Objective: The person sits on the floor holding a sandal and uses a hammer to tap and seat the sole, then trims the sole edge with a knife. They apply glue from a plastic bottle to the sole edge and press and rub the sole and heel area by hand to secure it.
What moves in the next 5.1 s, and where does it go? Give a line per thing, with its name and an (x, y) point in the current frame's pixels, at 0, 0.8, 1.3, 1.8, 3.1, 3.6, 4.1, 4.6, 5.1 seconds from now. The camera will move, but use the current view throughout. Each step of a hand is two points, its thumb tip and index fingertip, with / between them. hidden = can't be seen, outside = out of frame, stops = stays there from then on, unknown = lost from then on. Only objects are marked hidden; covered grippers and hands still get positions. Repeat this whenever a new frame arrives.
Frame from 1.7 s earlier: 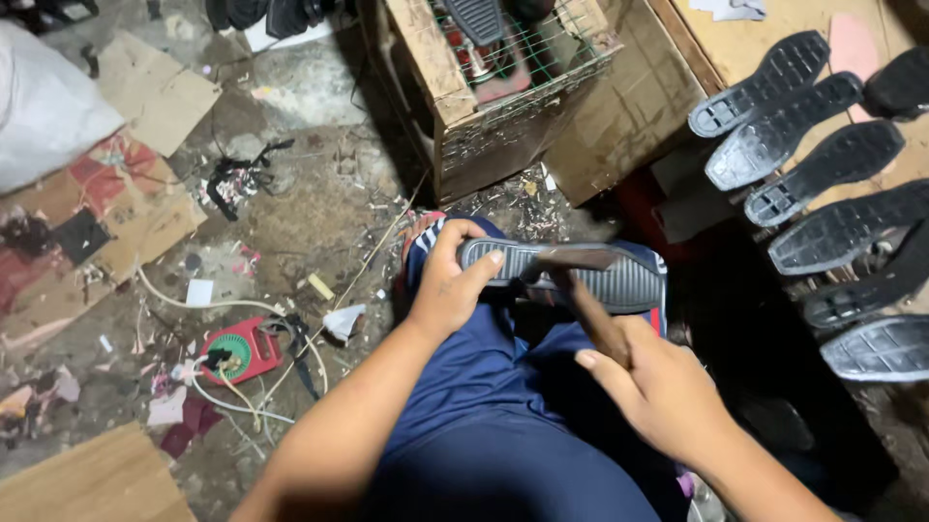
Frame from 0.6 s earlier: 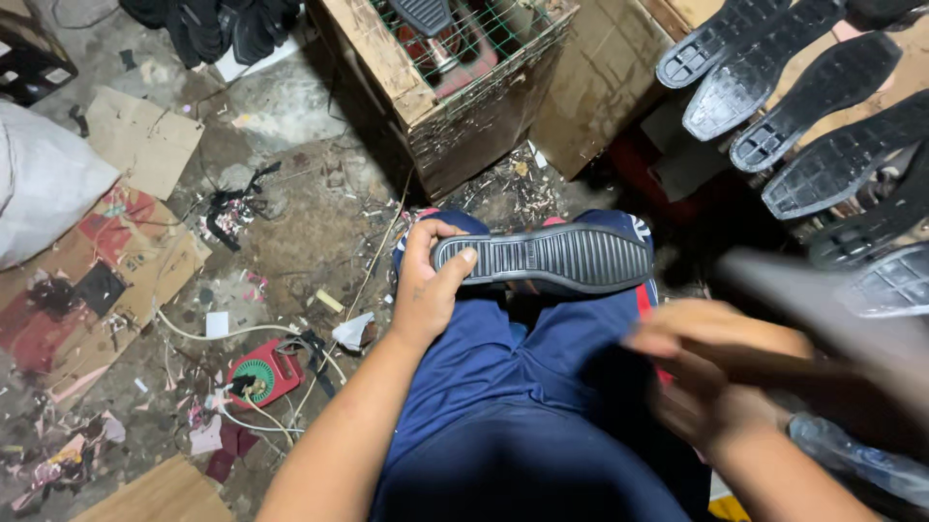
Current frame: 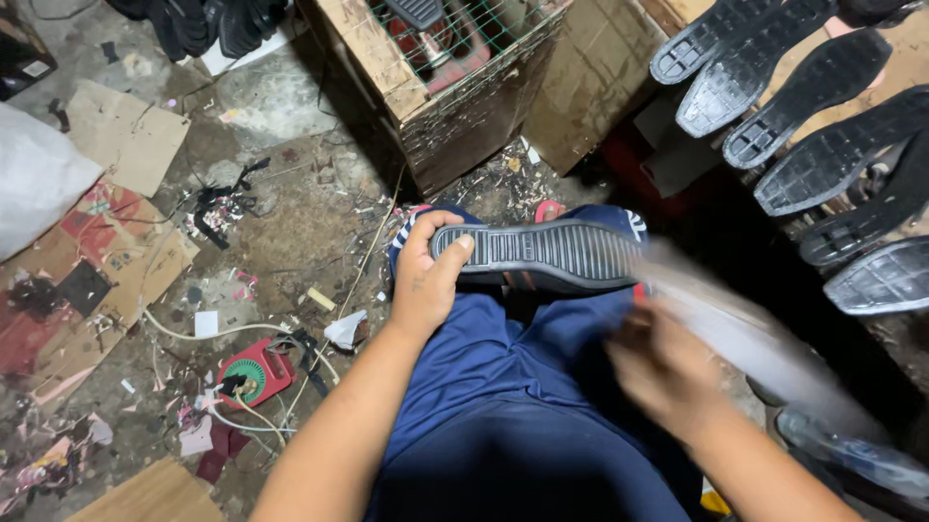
cobbler's hammer with wooden handle: (726, 341) (606, 284) (715, 242) (645, 265) (849, 402) (738, 285) (677, 282) (672, 312) (876, 419)
left hand: (466, 244)/(462, 226) (511, 295)/(503, 233) (499, 296)/(503, 244) (533, 304)/(553, 209) (529, 306)/(548, 222) (528, 308)/(546, 225) (531, 315)/(549, 231) (529, 309)/(544, 223) (491, 314)/(483, 251)
right hand: (580, 316)/(607, 274) (609, 340)/(621, 320) (678, 305)/(681, 305) (638, 337)/(648, 337) (721, 384)/(722, 370) (691, 351)/(695, 355) (677, 319)/(677, 320) (651, 356)/(661, 355) (692, 377)/(700, 342)

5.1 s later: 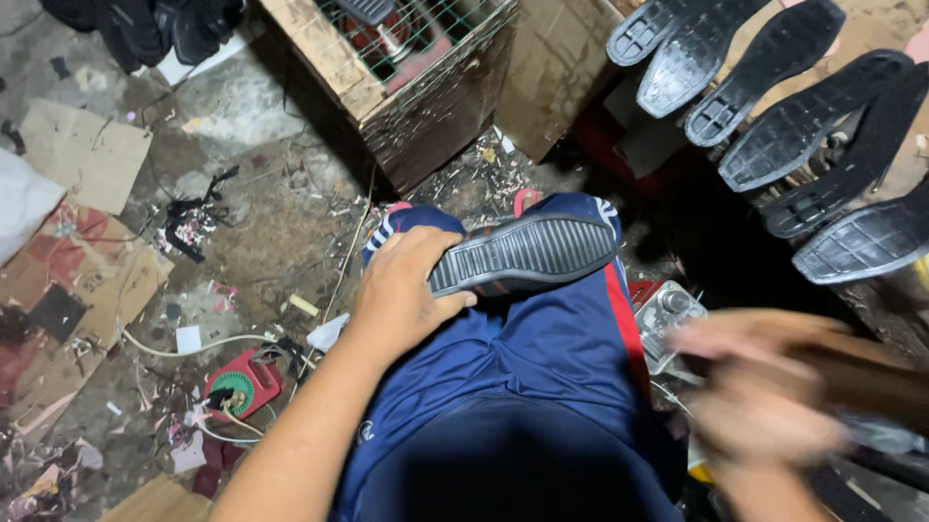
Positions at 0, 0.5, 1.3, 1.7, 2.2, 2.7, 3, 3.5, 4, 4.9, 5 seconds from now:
black shoe with brown strap on a last: (511, 257) (504, 261) (500, 249) (502, 254) (505, 254) (466, 280) (465, 326) (458, 327) (465, 328) (457, 333) (457, 336)
cobbler's hammer with wooden handle: (849, 384) (652, 313) (685, 241) (579, 256) (758, 274) (720, 325) (616, 313) (525, 239) (544, 249) (605, 407) (605, 410)
left hand: (469, 306)/(456, 242) (457, 304)/(430, 244) (452, 291)/(433, 230) (452, 294)/(431, 233) (457, 301)/(435, 243) (414, 269)/(403, 213) (436, 259)/(441, 238) (430, 262)/(431, 244) (433, 258)/(433, 245) (437, 270)/(429, 256) (436, 277)/(428, 260)
right hand: (666, 355)/(676, 319) (565, 338)/(593, 305) (665, 323)/(660, 311) (582, 334)/(600, 329) (574, 347)/(580, 331) (614, 365)/(620, 343) (586, 342)/(586, 328) (490, 274)/(506, 277) (516, 270)/(537, 285) (565, 396)/(558, 351) (564, 400)/(553, 359)

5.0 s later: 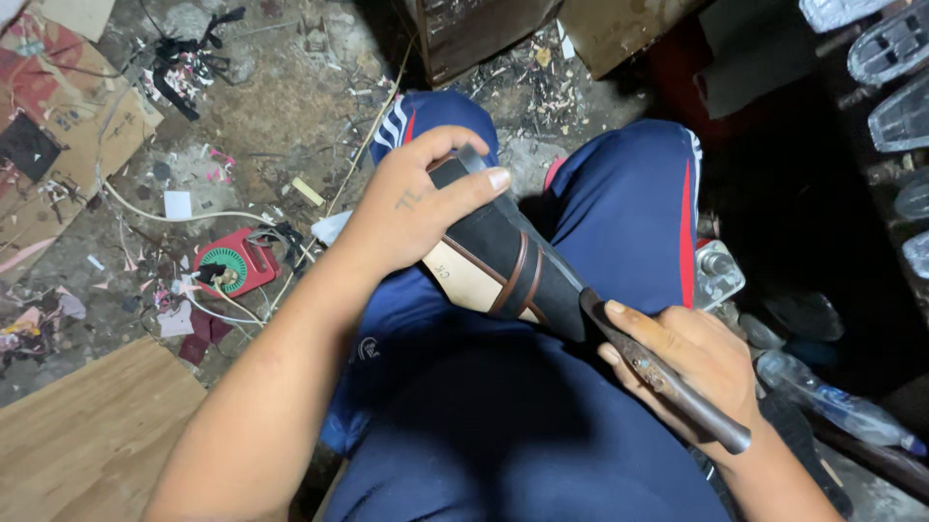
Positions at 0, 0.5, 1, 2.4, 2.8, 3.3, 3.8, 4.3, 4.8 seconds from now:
black shoe with brown strap on a last: (508, 261) (520, 261) (516, 257) (521, 257) (554, 276) (555, 284) (559, 283) (546, 278) (502, 257)
cobbler's hammer with wooden handle: (660, 371) (660, 365) (655, 359) (626, 338) (632, 281) (689, 323) (686, 320) (682, 343) (635, 337)
left hand: (501, 186)/(486, 164) (524, 181)/(499, 153) (514, 176)/(499, 154) (522, 190)/(507, 156) (572, 227)/(542, 166) (571, 231)/(539, 169) (572, 230)/(537, 165) (539, 223)/(513, 167) (491, 166)/(517, 150)
right hand: (609, 350)/(614, 307) (621, 337)/(609, 291) (613, 330)/(601, 284) (601, 318)/(600, 294) (602, 287)/(607, 259) (624, 322)/(648, 291) (628, 327)/(652, 287) (635, 349)/(654, 320) (580, 321)/(612, 304)

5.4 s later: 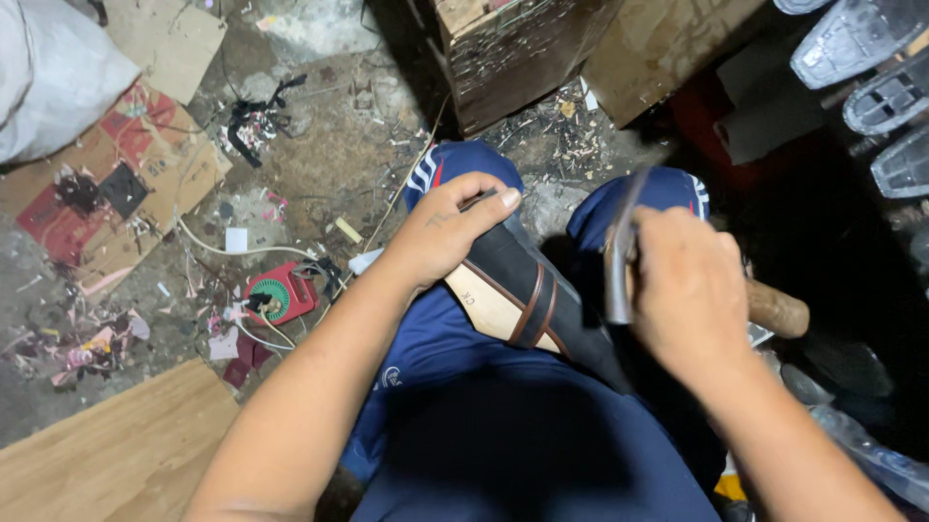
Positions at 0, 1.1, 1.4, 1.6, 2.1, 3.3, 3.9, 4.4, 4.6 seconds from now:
black shoe with brown strap on a last: (523, 293) (526, 278) (540, 280) (540, 281) (534, 277) (547, 274) (526, 273) (527, 286) (536, 288)
cobbler's hammer with wooden handle: (631, 264) (627, 209) (662, 212) (673, 244) (660, 260) (666, 242) (630, 306) (557, 231) (649, 225)
left hand: (512, 200)/(513, 203) (547, 217)/(538, 205) (552, 206)/(545, 200) (556, 211)/(544, 207) (551, 215)/(543, 204) (552, 175)/(553, 187) (512, 171)/(539, 195) (512, 162)/(547, 187) (519, 249)/(518, 192)
right hand: (611, 265)/(630, 241) (566, 272)/(588, 255) (595, 258)/(616, 250) (606, 283)/(627, 270) (580, 283)/(608, 273) (640, 266)/(637, 248) (587, 303)/(593, 244) (525, 239)/(523, 186) (605, 221)/(623, 199)

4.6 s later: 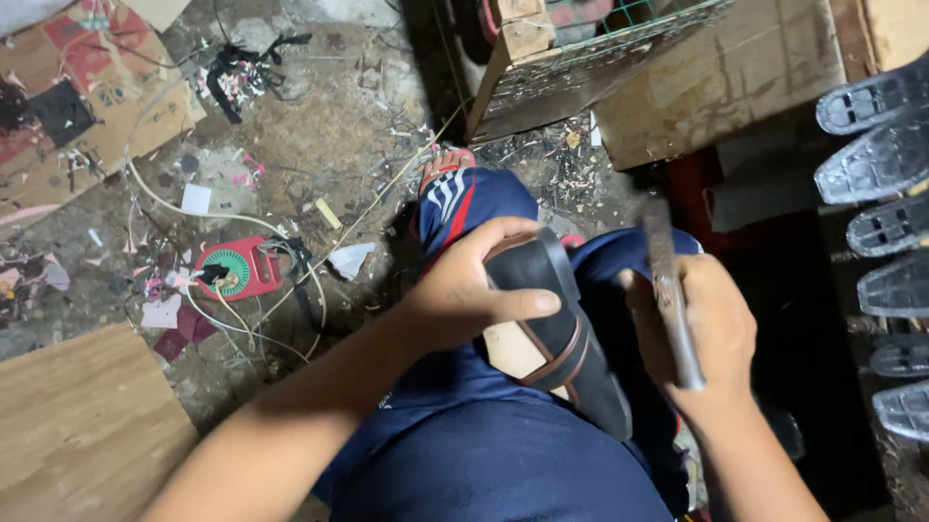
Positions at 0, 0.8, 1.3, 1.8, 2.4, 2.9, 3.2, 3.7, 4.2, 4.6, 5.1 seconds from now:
black shoe with brown strap on a last: (552, 336) (596, 374) (589, 385) (590, 392) (567, 422) (571, 432) (623, 431) (584, 375) (596, 293) (618, 292) (612, 288)
cobbler's hammer with wooden handle: (671, 297) (771, 516) outside outside (744, 498) outside (799, 441) (695, 511) (662, 452) (641, 463) (655, 444)
left hand: (547, 298)/(546, 233) (595, 438)/(653, 333) (589, 434)/(640, 344) (597, 464)/(624, 336) (573, 493)/(631, 383) (583, 489)/(610, 389) (627, 492)/(660, 380) (587, 352)/(595, 347) (573, 272)/(569, 281) (569, 275)/(559, 294) (562, 271)/(555, 284)
right hand: (628, 283)/(649, 266) (688, 509)/(715, 428) (652, 463)/(669, 409) (659, 491)/(683, 432) (652, 479)/(705, 478) (613, 472)/(674, 487) (691, 419)/(711, 424) (610, 471)/(667, 481) (603, 419)/(634, 432) (584, 419)/(615, 432) (596, 404)/(628, 418)

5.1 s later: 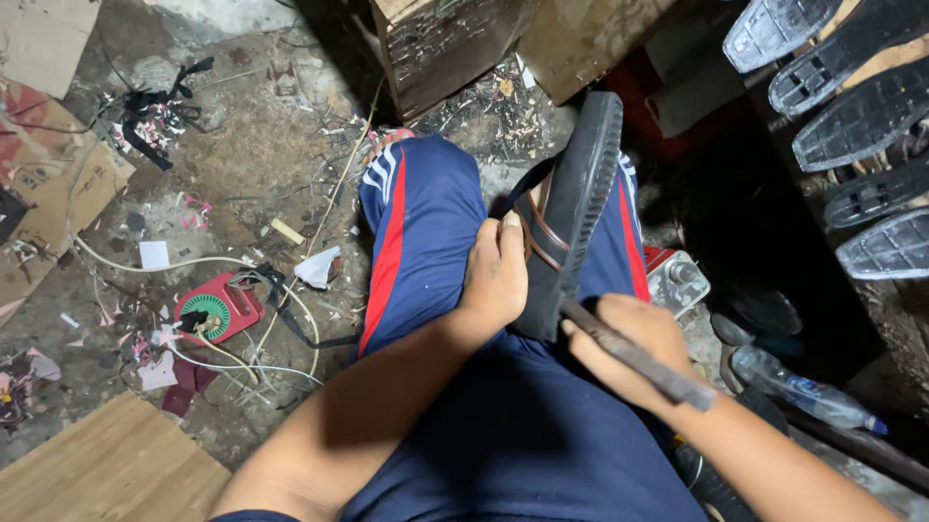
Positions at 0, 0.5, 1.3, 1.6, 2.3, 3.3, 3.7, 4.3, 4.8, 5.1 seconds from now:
black shoe with brown strap on a last: (563, 220) (549, 234) (540, 223) (439, 204) (379, 212) (384, 208) (382, 216) (376, 222) stops
cobbler's hammer with wooden handle: (633, 355) (659, 362) (647, 312) (614, 335) (551, 315) (531, 307) (539, 266) (494, 234) (494, 237) (501, 244)
left hand: (509, 218)/(510, 233) (536, 238)/(519, 223) (537, 242)/(531, 199) (413, 282)/(441, 195) (306, 103)/(314, 112) (313, 99)/(331, 113) (298, 102)/(326, 119) (286, 123)/(310, 130) (291, 122)/(307, 131) (287, 123)/(303, 126)
right hand: (570, 334)/(603, 338) (595, 340)/(631, 346) (586, 291)/(615, 292) (582, 347)/(577, 281) (513, 311)/(513, 266) (507, 289)/(489, 256) (504, 270)/(509, 214) (465, 249)/(465, 208) (468, 253)/(471, 235) (483, 264)/(483, 250)

